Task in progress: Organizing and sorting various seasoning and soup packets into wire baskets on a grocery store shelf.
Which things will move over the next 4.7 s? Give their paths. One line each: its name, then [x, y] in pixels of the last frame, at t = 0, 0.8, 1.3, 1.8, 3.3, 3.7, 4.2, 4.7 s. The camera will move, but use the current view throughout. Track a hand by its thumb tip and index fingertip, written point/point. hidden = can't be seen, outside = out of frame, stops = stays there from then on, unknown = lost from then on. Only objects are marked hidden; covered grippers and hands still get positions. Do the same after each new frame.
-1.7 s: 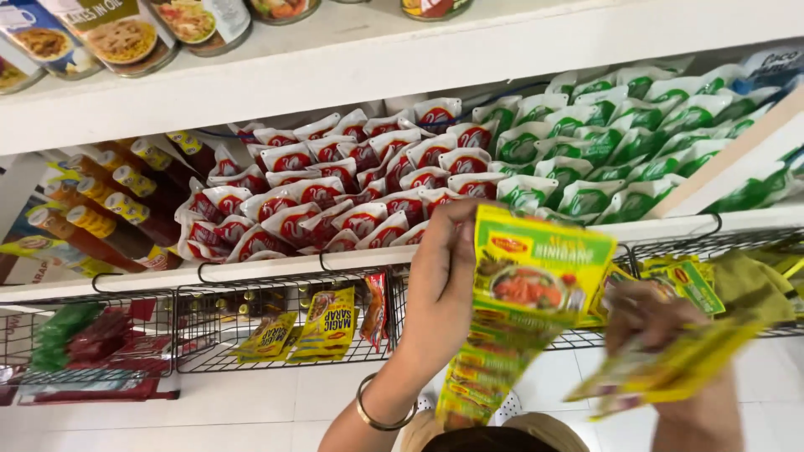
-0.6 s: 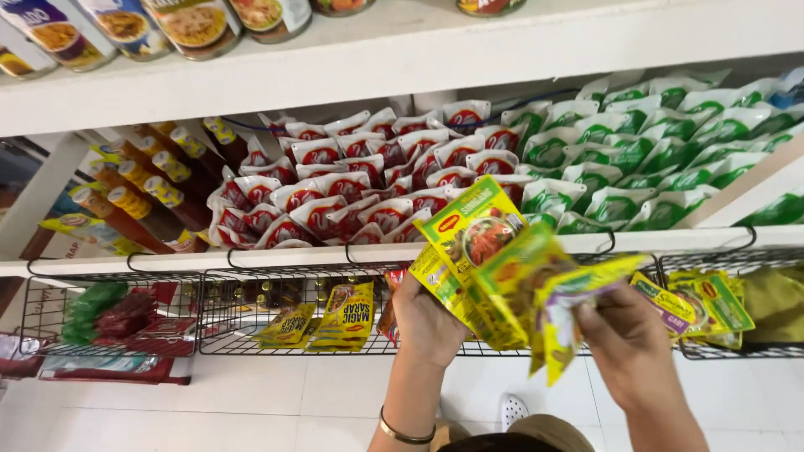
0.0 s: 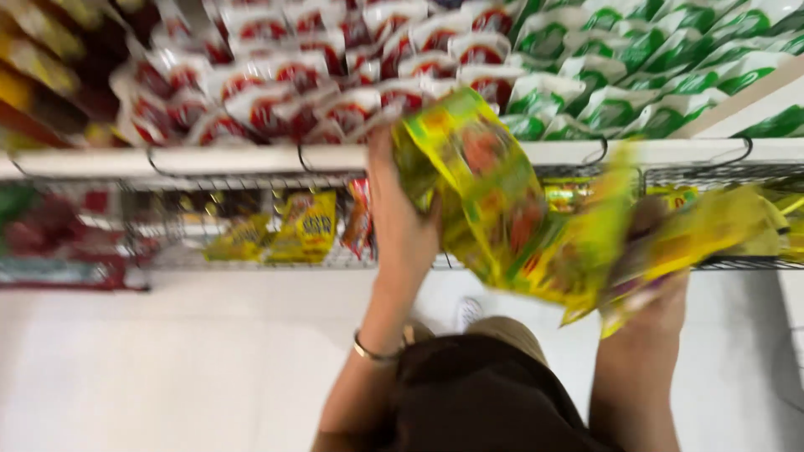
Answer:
long strip of yellow-green Maggi Sinigang sachets: [490, 201] [539, 218] [515, 230] [495, 236] [532, 231] [510, 241] [501, 253] [553, 190]
bunch of yellow-purple Knorr Gabi packets: [678, 251] [565, 287] [549, 269] [574, 209] [571, 97] stops
left hand: [442, 188]/[406, 126] [484, 255]/[495, 229] [508, 278]/[482, 198] [474, 256]/[483, 215] [480, 284]/[462, 209] [444, 241]/[442, 201] [450, 257]/[452, 233] [409, 240]/[402, 223]
right hand: [597, 276]/[615, 229] [576, 265]/[562, 254] [554, 263]/[556, 245] [574, 209]/[585, 192] [568, 215]/[554, 195] [565, 247]/[558, 217] [549, 252]/[511, 222] [613, 194]/[580, 160]

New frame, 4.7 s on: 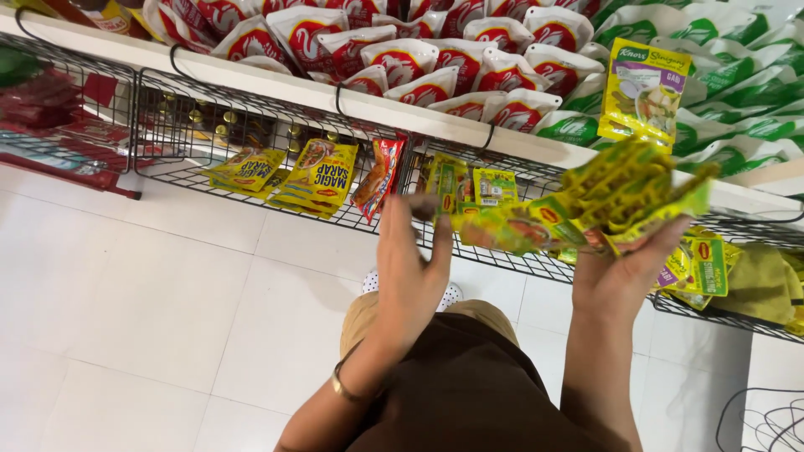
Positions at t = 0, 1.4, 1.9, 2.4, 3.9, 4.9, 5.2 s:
long strip of yellow-green Maggi Sinigang sachets: [616, 198] [487, 267] [525, 300] [635, 346] [567, 229] [556, 219] [560, 230]
stack of loose Maggi Sinigang sachets: [490, 191] [490, 191] [490, 191] [490, 191] [476, 188] [461, 209] [461, 209]
left hand: [450, 219]/[446, 198] [435, 257]/[459, 215] [533, 323]/[521, 245] [584, 227]/[573, 226] [498, 248]/[495, 238] [532, 230]/[540, 201] [526, 233]/[554, 213]
right hand: [689, 220]/[654, 172] [487, 295]/[521, 249] [529, 338]/[523, 280] [662, 379]/[622, 349] [551, 227]/[601, 225] [563, 221]/[565, 229] [710, 258]/[722, 249]

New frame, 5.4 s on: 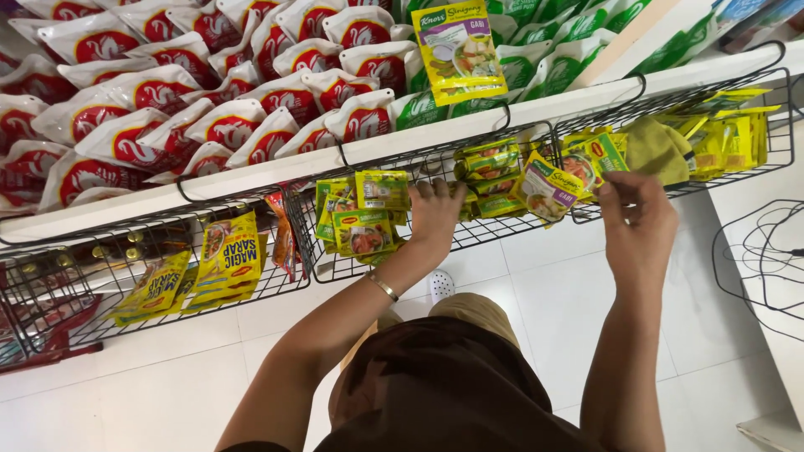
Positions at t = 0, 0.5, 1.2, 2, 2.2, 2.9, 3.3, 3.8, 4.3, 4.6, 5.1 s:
long strip of yellow-green Maggi Sinigang sachets: [464, 201] [455, 198] [464, 199] [462, 206] [458, 210] [444, 212] [430, 213] [389, 225] stops
yellow-purple Knorr Gabi packet: [548, 188] [552, 191] [507, 220] [683, 135] [664, 144] hidden hidden hidden hidden hidden hidden
left hand: [437, 220]/[453, 186] [443, 222]/[448, 177] [450, 215]/[460, 179] [463, 220]/[458, 175] [463, 224]/[449, 176] [431, 215]/[428, 192] [427, 212]/[420, 223] [347, 255]/[344, 236] [367, 248]/[331, 218] [349, 241]/[333, 222] [335, 223]/[356, 219]
right hand: [604, 190]/[608, 182] [552, 197]/[574, 181] [512, 224]/[507, 216] [660, 176]/[656, 157] [657, 159]/[659, 151] [611, 138]/[616, 128] [472, 100]/[468, 82] [398, 210]/[380, 178] [392, 203]/[378, 196] [381, 226]/[372, 220] [366, 232]/[378, 209]

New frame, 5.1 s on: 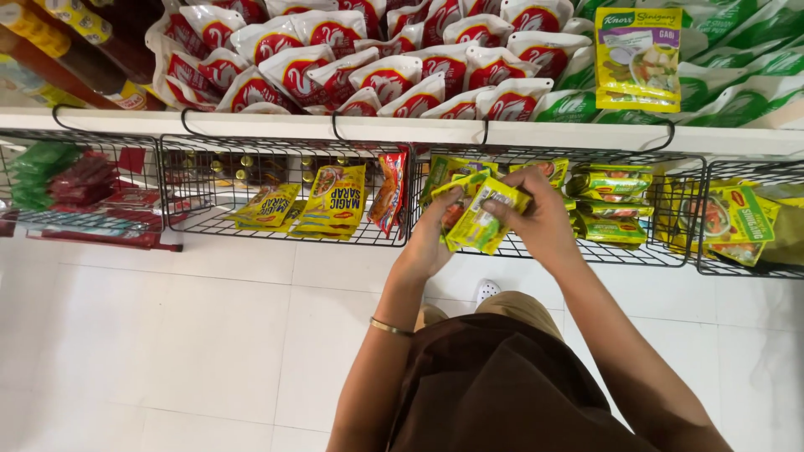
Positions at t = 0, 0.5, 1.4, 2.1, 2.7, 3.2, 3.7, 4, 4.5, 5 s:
stack of loose Maggi Sinigang sachets: [475, 213] [466, 230] [424, 252] [382, 259] [413, 259] [396, 239] [415, 238] [430, 241] [401, 231] [417, 245]
yellow-green Maggi soup packet: hidden [460, 178] [449, 201] [628, 192] [801, 214] hidden hidden hidden hidden hidden
yellow-green Maggi Sinigang sachet: hidden hidden hidden [455, 184] [455, 184] [449, 184] [419, 183] [406, 222] [397, 215] hidden
yellow-green Maggi Sinigang sachet: hidden hidden hidden hidden hidden hidden hidden [445, 189] [469, 192] [415, 244]
left hand: [457, 193]/[471, 196] [414, 196]/[492, 186] [410, 235]/[425, 216] [366, 248]/[372, 212] [395, 241]/[413, 208] [368, 214]/[397, 195] [353, 216]/[406, 194] [394, 209]/[426, 196] [367, 194]/[397, 180] [354, 212]/[417, 195]
right hand: [485, 208]/[503, 189] [487, 263]/[472, 252] [458, 185]/[481, 176] [672, 182]/[673, 170] [784, 213]/[782, 219] [473, 199]/[499, 174] [476, 188]/[485, 172] [460, 200]/[463, 189] [472, 202]/[480, 188] [472, 217]/[471, 204]

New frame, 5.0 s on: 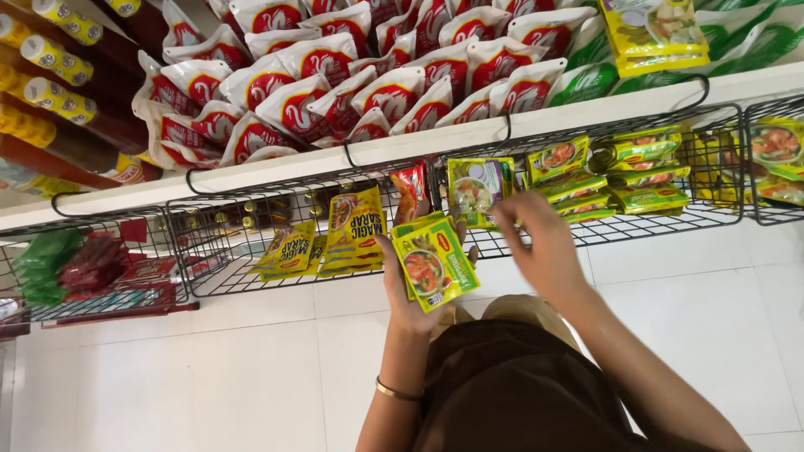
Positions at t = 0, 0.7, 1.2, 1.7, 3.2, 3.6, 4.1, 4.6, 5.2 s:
long strip of yellow-green Maggi Sinigang sachets: [573, 191] [573, 191] [573, 191] [573, 191] [573, 191] [573, 191] [573, 191] [610, 180] [608, 191]
stack of loose Maggi Sinigang sachets: [433, 261] [435, 266] [452, 264] [454, 260] [530, 230] [565, 212] [634, 223] [729, 192] [587, 155]
yellow-purple Knorr Gabi packet: [477, 191] [503, 165] [639, 21] [675, 6] stops
left hand: [368, 240]/[428, 212] [391, 246]/[423, 216] [408, 257]/[424, 208] [409, 232]/[441, 222] [474, 231]/[509, 225] [499, 194]/[486, 176] [540, 163]/[524, 153] [569, 192]/[559, 169] [550, 195]/[544, 181]
right hand: [491, 228]/[488, 215] [523, 182]/[507, 162] [658, 58]/outside [514, 205]/[551, 174] [498, 276]/[499, 217] [518, 265]/[542, 195] [622, 236]/[617, 227] [670, 222]/[706, 192] [574, 166]/[558, 147]

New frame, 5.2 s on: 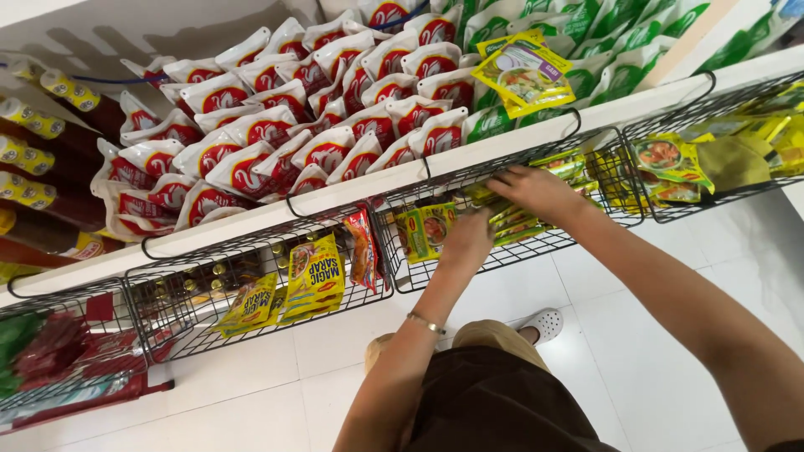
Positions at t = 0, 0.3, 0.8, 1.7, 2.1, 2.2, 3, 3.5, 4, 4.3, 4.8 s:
folded strip of yellow-green Maggi Sinigang sachets: [428, 230] [428, 230] [437, 231] [445, 225] [453, 243] [459, 248] [508, 252] [456, 245] [423, 211] [411, 196] [454, 239]
left hand: [493, 227]/[486, 215] [487, 212]/[469, 177] [442, 230]/[425, 207] [457, 241]/[428, 229] [461, 278]/[422, 244] [467, 285]/[426, 250] [427, 266]/[484, 231] [435, 255]/[471, 230] [421, 232]/[447, 198] [334, 203]/[377, 153] [312, 218]/[325, 184]
right hand: [509, 198]/[491, 183] [501, 207]/[496, 173] [566, 221]/[564, 202] [576, 245]/[569, 232] [495, 284]/[511, 222] [486, 282]/[512, 221] [529, 279]/[555, 273] [554, 327]/[545, 257] [502, 330]/[519, 223] [494, 305]/[487, 245] [604, 224]/[595, 173]

